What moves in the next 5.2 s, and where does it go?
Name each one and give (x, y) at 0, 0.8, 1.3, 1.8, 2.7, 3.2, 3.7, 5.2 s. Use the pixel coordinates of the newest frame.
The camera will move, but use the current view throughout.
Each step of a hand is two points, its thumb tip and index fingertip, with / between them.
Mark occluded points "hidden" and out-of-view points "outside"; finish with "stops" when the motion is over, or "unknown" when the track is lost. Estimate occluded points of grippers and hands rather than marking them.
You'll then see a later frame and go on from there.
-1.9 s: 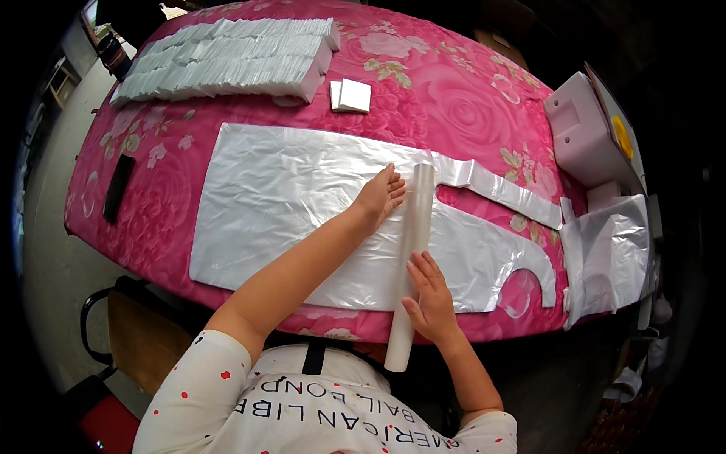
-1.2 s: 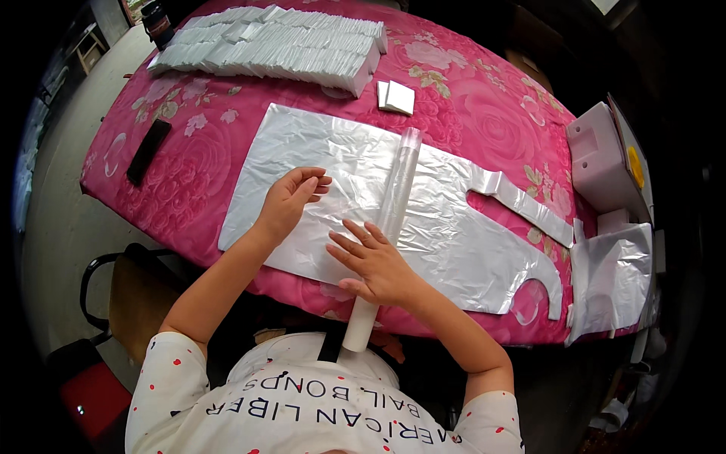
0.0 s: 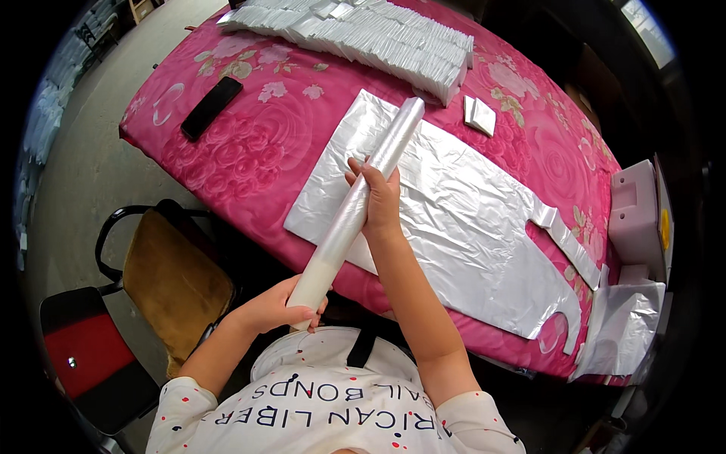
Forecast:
cream plastic tube: (354, 210) (435, 255) (439, 266) (410, 270) (368, 302) (355, 313) (436, 271) (537, 281)
thin white plastic apron: (368, 185) (443, 234) (454, 238) (425, 247) (393, 280) (482, 265) (449, 245) (453, 251)
left hand: (316, 317)/(328, 289) (376, 338)/(379, 314) (366, 346)/(381, 332) (375, 300)/(372, 293) (339, 334)/(342, 328) (315, 341)/(320, 329) (403, 274)/(427, 251) (347, 339)/(375, 323)
right hand: (366, 166)/(381, 153) (470, 209)/(463, 198) (477, 219)/(468, 205) (431, 241)/(435, 230) (463, 249)/(462, 256) (546, 242)/(543, 244) (519, 213)/(516, 214) (532, 303)/(547, 287)

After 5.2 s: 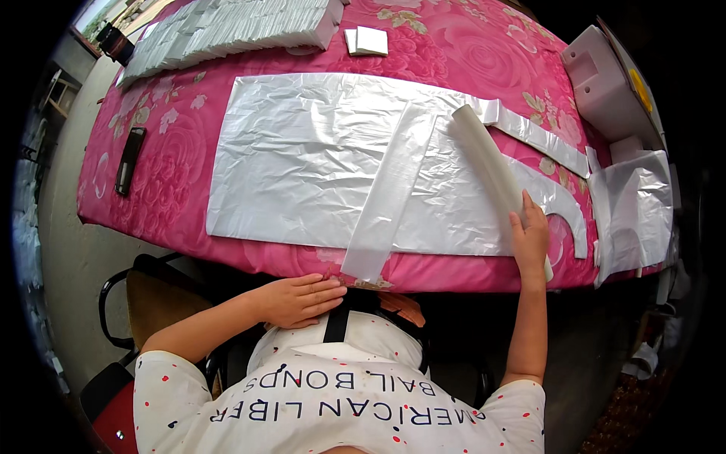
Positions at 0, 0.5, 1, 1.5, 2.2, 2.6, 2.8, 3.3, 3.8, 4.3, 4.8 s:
cream plastic tube: (506, 187) (411, 208) (396, 145) (398, 117) stops
thin white plastic apron: (392, 190) (401, 176) (385, 193) (385, 209) (391, 220) (401, 176) (399, 171) (397, 171) (397, 178) (389, 213) (386, 196)
left hand: (317, 320)/(337, 294) (384, 292)/(405, 250) (381, 289)/(402, 264) (355, 288)/(379, 270) (371, 270)/(388, 221) (377, 203)/(368, 170) (392, 231)/(393, 184) (391, 227)/(391, 185) (378, 217)/(393, 192) (362, 243)/(385, 213) (370, 248)/(383, 220)
right hand: (513, 214)/(524, 190) (442, 234)/(438, 201) (423, 159)/(411, 133) (412, 215)/(389, 197) (411, 238)/(399, 221) (410, 203)/(409, 206) (408, 196)/(408, 207) (405, 206)/(414, 175) (418, 195)/(401, 178) (412, 229)/(399, 217) (410, 195)/(403, 179)

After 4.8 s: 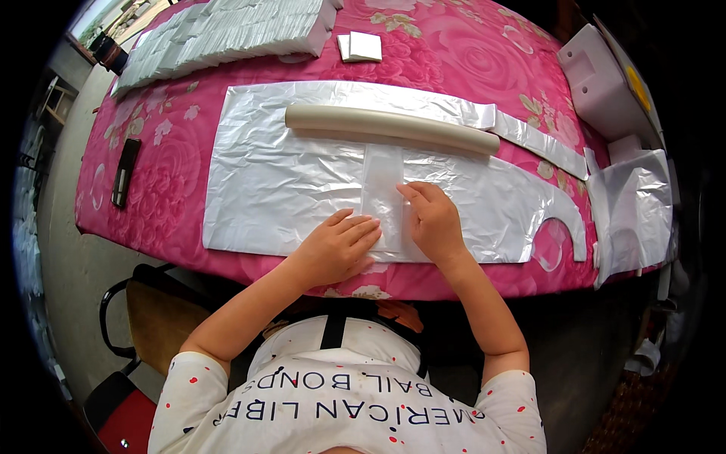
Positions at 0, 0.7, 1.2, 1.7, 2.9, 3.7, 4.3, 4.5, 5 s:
thin white plastic apron: (383, 204) (380, 241) (380, 240) (383, 207) (387, 203) (387, 199) (389, 208) (382, 197) (388, 194)
left hand: (367, 258)/(380, 230) (358, 272)/(364, 252) (362, 282)/(371, 263) (372, 247)/(355, 207) (372, 253)/(383, 207) (375, 241)/(387, 217) (370, 231)/(370, 208) (372, 209)/(356, 179) (401, 226)/(389, 176)
right hand: (407, 204)/(400, 188) (396, 278)/(393, 260) (405, 273)/(391, 263) (398, 238)/(399, 239) (416, 226)/(395, 203) (407, 220)/(396, 209) (402, 212)/(403, 214) (396, 200)/(404, 213) (395, 200)/(405, 214)

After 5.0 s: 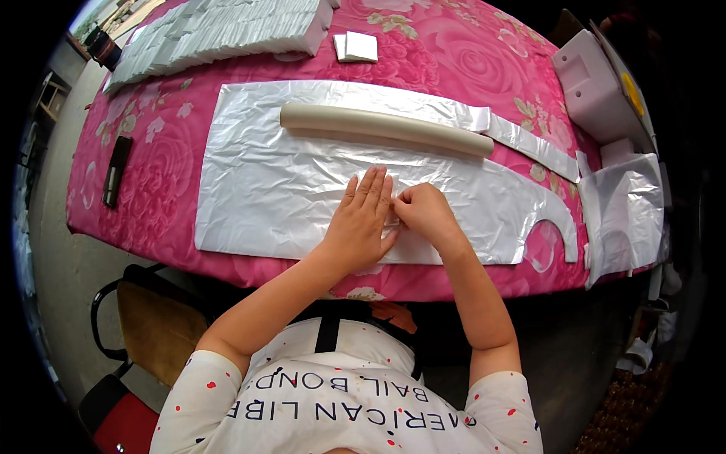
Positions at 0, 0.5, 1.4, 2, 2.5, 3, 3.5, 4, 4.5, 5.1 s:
cream plastic tube: (389, 126) (389, 126) (389, 126) (389, 126) (389, 126) (408, 173) (404, 220) (420, 225) (433, 223) (424, 227)
thin white plastic apron: (383, 196) (385, 194) (377, 94) (372, 47) stops
thin white plastic apron: (349, 167) (349, 167) (349, 167) (349, 167) (349, 167) (349, 167) (349, 167) (429, 190) (416, 188) (352, 173)
left hand: (395, 227)/(384, 178) (404, 235)/(377, 172) (287, 305)/(292, 300) (281, 287)/(284, 272) (279, 282)/(285, 267) (359, 252)/(368, 216) (400, 254)/(401, 203) (418, 260)/(427, 214) (439, 252)/(440, 234) (283, 196)/(287, 203)
right hand: (389, 201)/(398, 216) (402, 219)/(415, 213) (272, 314)/(267, 273) (381, 55)/(380, 59) (379, 71)/(392, 63) (431, 224)/(442, 193) (472, 224)/(480, 196) (557, 231)/(560, 231) (429, 287)/(438, 260) (408, 318)/(412, 311)

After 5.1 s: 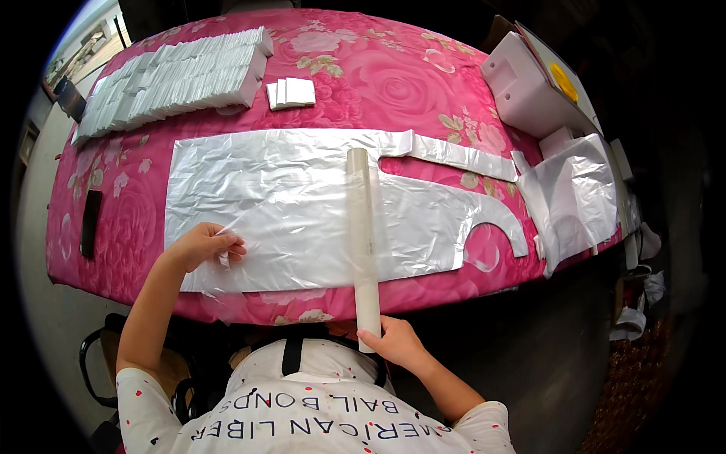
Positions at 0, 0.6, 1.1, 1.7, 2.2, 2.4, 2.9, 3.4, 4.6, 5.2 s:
cream plastic tube: (363, 250) (379, 253) (376, 251) (376, 252) (376, 252) (376, 252) (376, 252) (376, 252) (267, 260) (214, 255)
thin white plastic apron: (295, 210) (287, 214) (284, 213) (291, 210) (293, 207) (290, 204) (276, 203) (276, 206) (238, 210) (223, 206)
left hand: (234, 238)/(239, 244) (238, 214)/(240, 193) (360, 242)/(359, 208) unknown
right hand: (361, 333)/(367, 327) (376, 334)/(382, 330) (373, 338)/(380, 335) (394, 144)/(382, 149) (522, 124)/(512, 108) (386, 117)/(377, 92) (217, 260)/(206, 225) (403, 185)/(412, 166) (262, 284)/(244, 259) (195, 256)/(184, 231)

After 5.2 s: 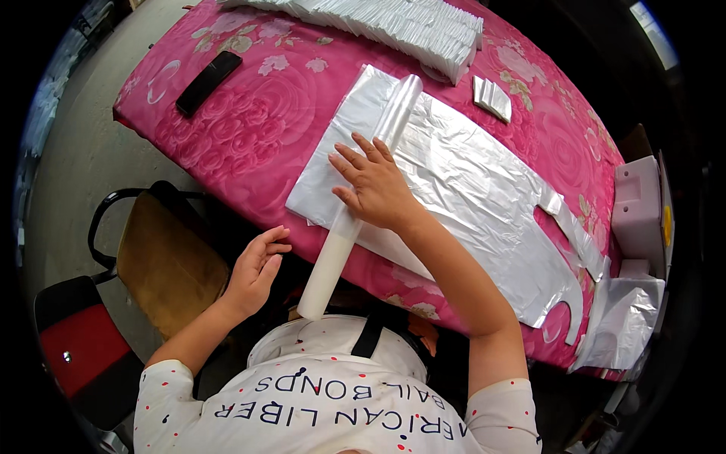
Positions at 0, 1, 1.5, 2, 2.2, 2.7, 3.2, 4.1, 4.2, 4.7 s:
cream plastic tube: (356, 199) (438, 203) (443, 234) (402, 265) (378, 277) (361, 285) (366, 282) (457, 234) stops
thin white plastic apron: (372, 153) (449, 159) (462, 184) (419, 240) (402, 251) (400, 251) (419, 251) (448, 222) (454, 226) (455, 224)
left hand: (279, 259)/(281, 229) (387, 315)/(397, 285) (409, 322)/(405, 300) (375, 280)/(371, 290) (354, 295)/(349, 300) (352, 307)/(349, 296) (339, 314)/(343, 295) (436, 283)/(469, 258) (429, 309)/(457, 273) (413, 329)/(441, 287)
right hand: (336, 188)/(334, 155) (457, 165)/(447, 142) (463, 206)/(454, 180) (458, 223)/(457, 213) (504, 219)/(506, 212) (486, 217)/(478, 218) (502, 220)/(497, 224) (510, 188)/(506, 188) (508, 188)/(504, 189) (474, 246)/(485, 218)

